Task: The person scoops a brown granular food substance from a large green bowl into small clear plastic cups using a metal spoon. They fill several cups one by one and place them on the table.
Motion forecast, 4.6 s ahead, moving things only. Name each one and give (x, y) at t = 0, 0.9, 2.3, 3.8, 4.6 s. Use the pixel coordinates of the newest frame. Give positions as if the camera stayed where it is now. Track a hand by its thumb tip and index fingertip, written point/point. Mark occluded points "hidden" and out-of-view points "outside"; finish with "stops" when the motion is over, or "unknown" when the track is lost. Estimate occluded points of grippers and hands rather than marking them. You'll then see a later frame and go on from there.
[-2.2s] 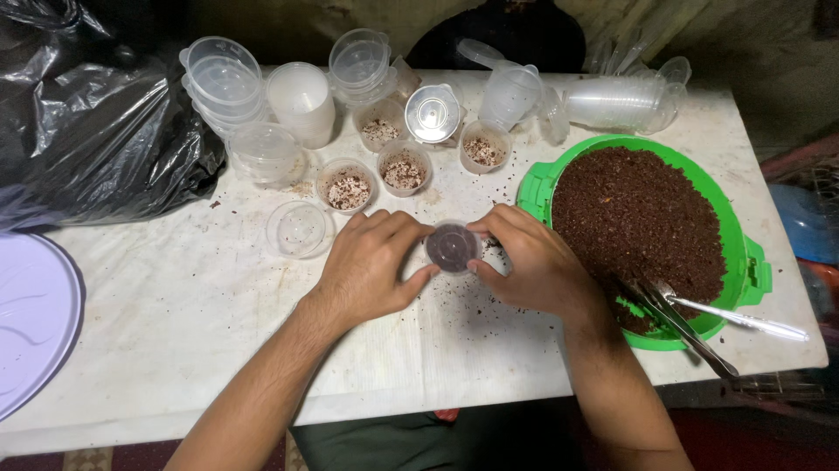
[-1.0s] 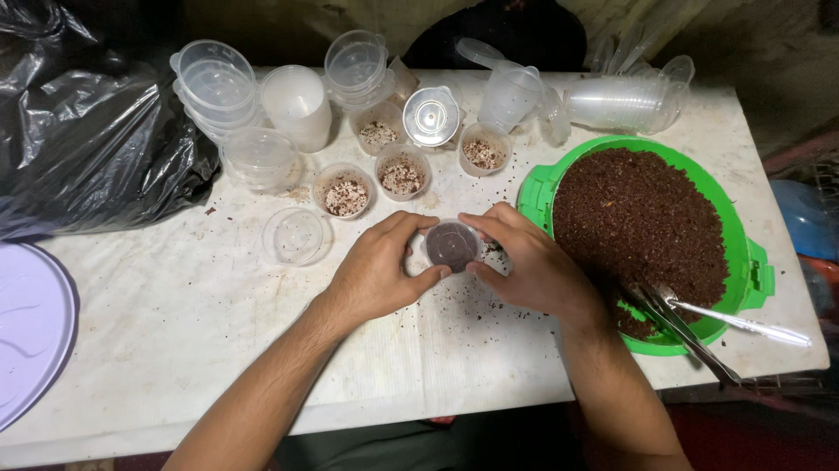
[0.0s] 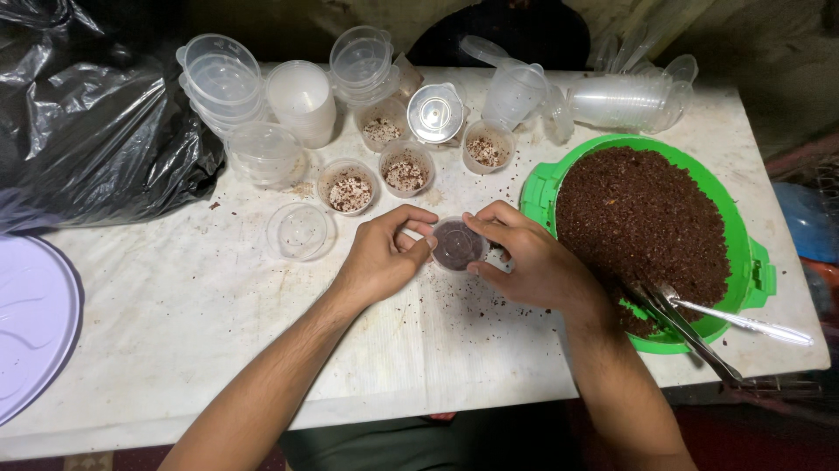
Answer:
clear lidded cup of brown granules: (456, 245) (455, 245) (456, 246) (456, 246) (420, 282)
left hand: (423, 245)/(436, 222) (432, 232)/(448, 220) (456, 269)/(454, 218) (459, 268)/(456, 219) (416, 324)/(394, 259)
right hand: (473, 266)/(462, 219) (474, 267)/(463, 222) (480, 268)/(467, 223) (485, 265)/(487, 253) (446, 309)/(433, 271)

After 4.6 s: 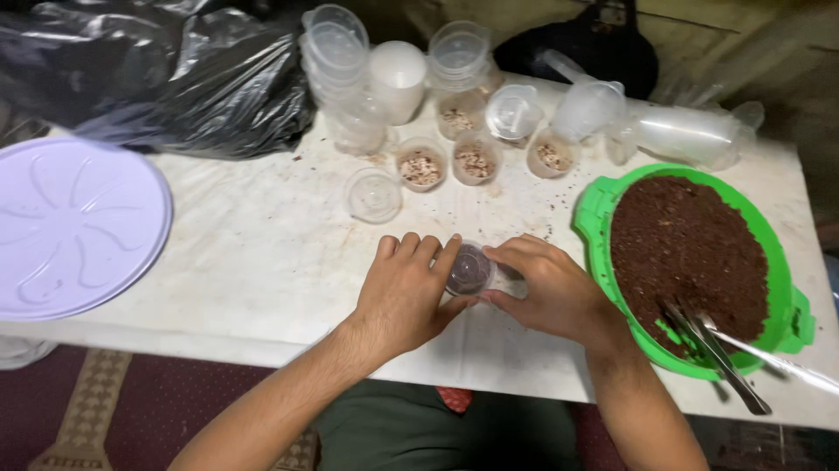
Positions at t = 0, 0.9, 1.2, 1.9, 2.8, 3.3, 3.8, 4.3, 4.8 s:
clear lidded cup of brown granules: (468, 270) (310, 185) (313, 175) stops
clear cup with open hinged lid: (421, 165) (421, 165) (412, 170) (455, 233) (510, 282) (507, 278) (505, 275) stops
metal serrated tongs: (716, 356) (716, 356) (716, 356) (716, 356) (716, 356) (711, 349) (706, 343) (740, 343) (668, 314)
left hand: (465, 302)/(456, 239) (308, 212)/(266, 169) (329, 208)/(300, 173) (435, 272)/(420, 205) (507, 278)/(517, 244) (569, 279)/(582, 251) (589, 303)/(595, 273) (678, 292)/(693, 290) (634, 286)/(675, 297)
right hand: (493, 294)/(486, 258) (320, 206)/(321, 198) (404, 185)/(395, 171) (453, 262)/(457, 201) (509, 318)/(549, 262) (627, 330)/(650, 290) (691, 356)/(741, 351) (782, 373)/(777, 380) (692, 337)/(688, 328)

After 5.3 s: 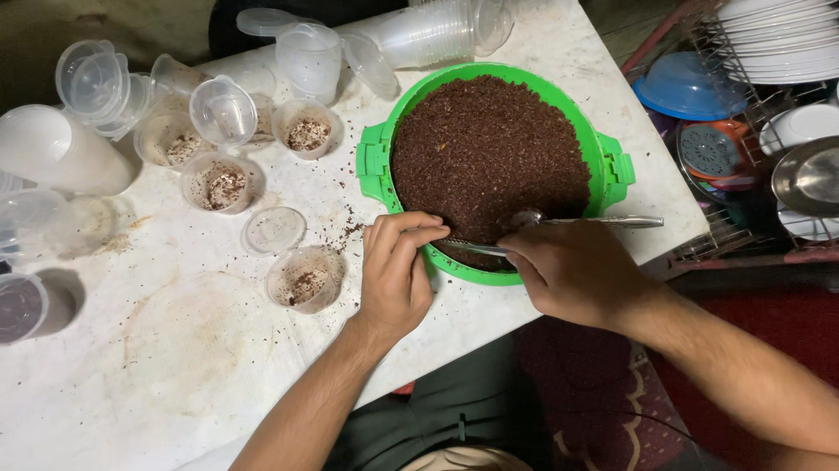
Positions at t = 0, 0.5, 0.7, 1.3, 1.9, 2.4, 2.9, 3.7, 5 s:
metal serrated tongs: (496, 250) (487, 241) (533, 234) (558, 235) (571, 234) (540, 244) (546, 220) (505, 239) (528, 232)
left hand: (409, 240)/(449, 234) (406, 237)/(444, 233) (407, 244)/(442, 232) (408, 247)/(442, 234) (410, 243)/(445, 234) (410, 235)/(447, 239) (409, 235)/(446, 238) (409, 237)/(446, 238) (341, 279)/(271, 263)
right hand: (516, 250)/(506, 251) (498, 239)/(503, 251) (553, 241)/(545, 235) (576, 237)/(592, 246) (618, 224)/(628, 230) (561, 232)/(573, 255) (566, 218)/(579, 228) (513, 246)/(514, 241) (543, 232)/(533, 243)

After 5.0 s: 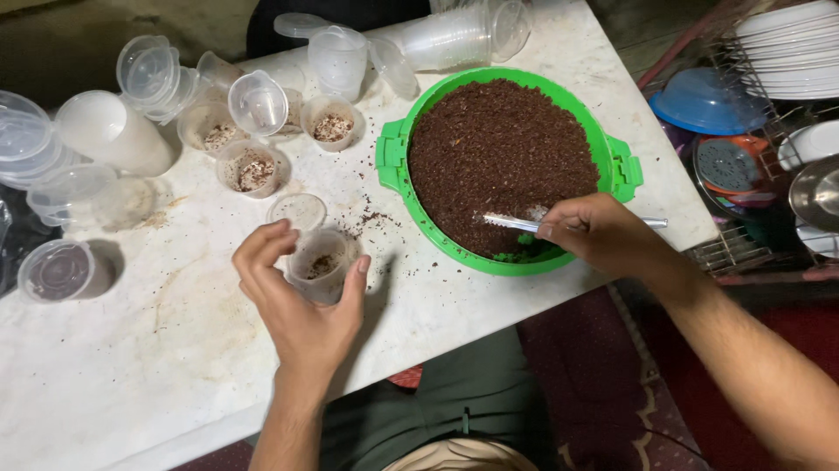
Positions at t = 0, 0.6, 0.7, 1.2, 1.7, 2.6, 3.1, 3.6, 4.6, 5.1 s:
clear cup with open hinged lid: (321, 263) (369, 231) (401, 215) (474, 215) (459, 234) (434, 219) stops
metal serrated tongs: (535, 226) (535, 219) (545, 214) (527, 219) (504, 246) (550, 215) (558, 236) (543, 206) (536, 215) (527, 218)
left hand: (357, 255)/(296, 234) (411, 250)/(326, 204) (433, 239)/(355, 184) (495, 249)/(439, 171) (480, 255)/(417, 194) (465, 237)/(383, 183) (465, 236)/(384, 183) (462, 236)/(386, 181) (459, 241)/(389, 185) (461, 238)/(393, 182)
right hand: (550, 227)/(540, 237) (550, 223)/(539, 232) (561, 219)/(548, 228) (538, 219)/(536, 227) (518, 265)/(518, 241) (570, 227)/(565, 213) (566, 234)/(602, 252) (554, 214)/(569, 215) (549, 216)/(554, 242) (544, 219)/(547, 239)

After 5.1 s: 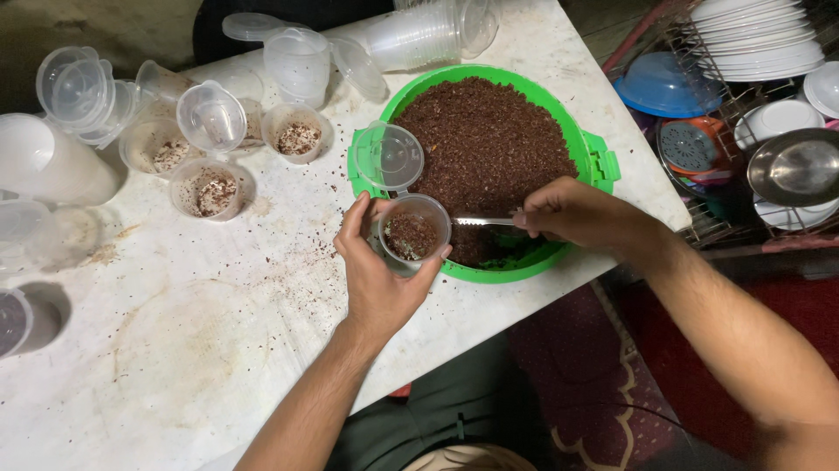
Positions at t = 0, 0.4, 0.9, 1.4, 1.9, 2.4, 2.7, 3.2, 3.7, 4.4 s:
clear cup with open hinged lid: (412, 232) (415, 217) (452, 231) (449, 243) (445, 248) (443, 246) (433, 234) (409, 223) (410, 224) (415, 221)
metal serrated tongs: (509, 221) (527, 203) (516, 234) (507, 257) (497, 260) (497, 258) (532, 234) (529, 248) (507, 242) (528, 225)
left hand: (443, 250)/(368, 197) (447, 238)/(367, 178) (478, 255)/(411, 190) (475, 260)/(401, 205) (476, 264)/(403, 212) (473, 261)/(398, 211) (463, 251)/(389, 200) (441, 239)/(359, 189) (444, 240)/(360, 189) (449, 241)/(367, 188)
right hand: (525, 222)/(530, 242) (545, 206)/(551, 225) (528, 249)/(556, 247) (512, 273)/(548, 265) (514, 266)/(544, 285) (511, 268)/(546, 278) (551, 253)/(568, 252) (540, 260)/(559, 254) (506, 250)/(512, 241) (538, 230)/(535, 228)

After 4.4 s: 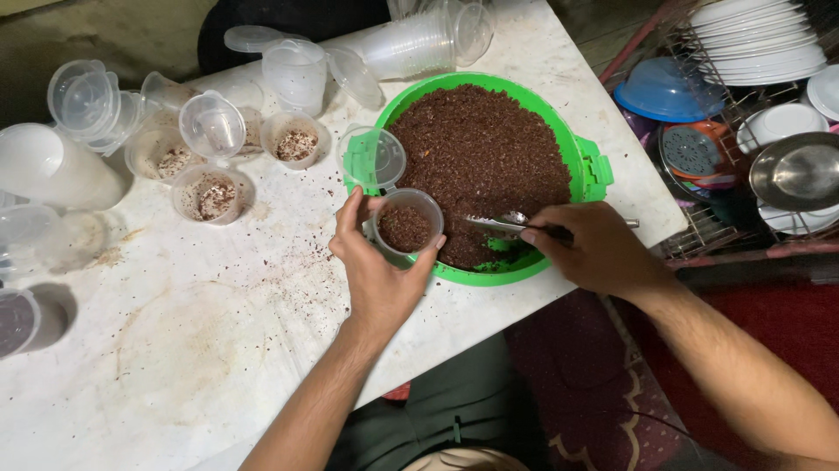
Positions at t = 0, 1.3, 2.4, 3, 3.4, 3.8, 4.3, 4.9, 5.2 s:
clear cup with open hinged lid: (406, 224) (303, 281) (295, 286) (299, 290) (302, 291) (303, 293) (304, 291) (296, 282) (295, 281)
metal serrated tongs: (519, 228) (287, 257) (319, 261) (304, 277) (307, 272) (297, 272) (307, 274) (299, 277) (293, 285)
left hand: (440, 243)/(359, 192) (334, 306)/(250, 234) (318, 311)/(280, 260) (317, 321)/(286, 263) (316, 320)/(287, 266) (315, 322)/(288, 263) (318, 322)/(288, 262) (303, 304)/(279, 264) (301, 303)/(278, 262)
right hand: (528, 232)/(526, 231) (285, 263)/(277, 253) (314, 257)/(304, 257) (293, 280)/(289, 285) (294, 275)/(284, 277) (289, 277)/(275, 276) (289, 285)/(286, 279) (284, 284)/(276, 278) (282, 291)/(270, 288)

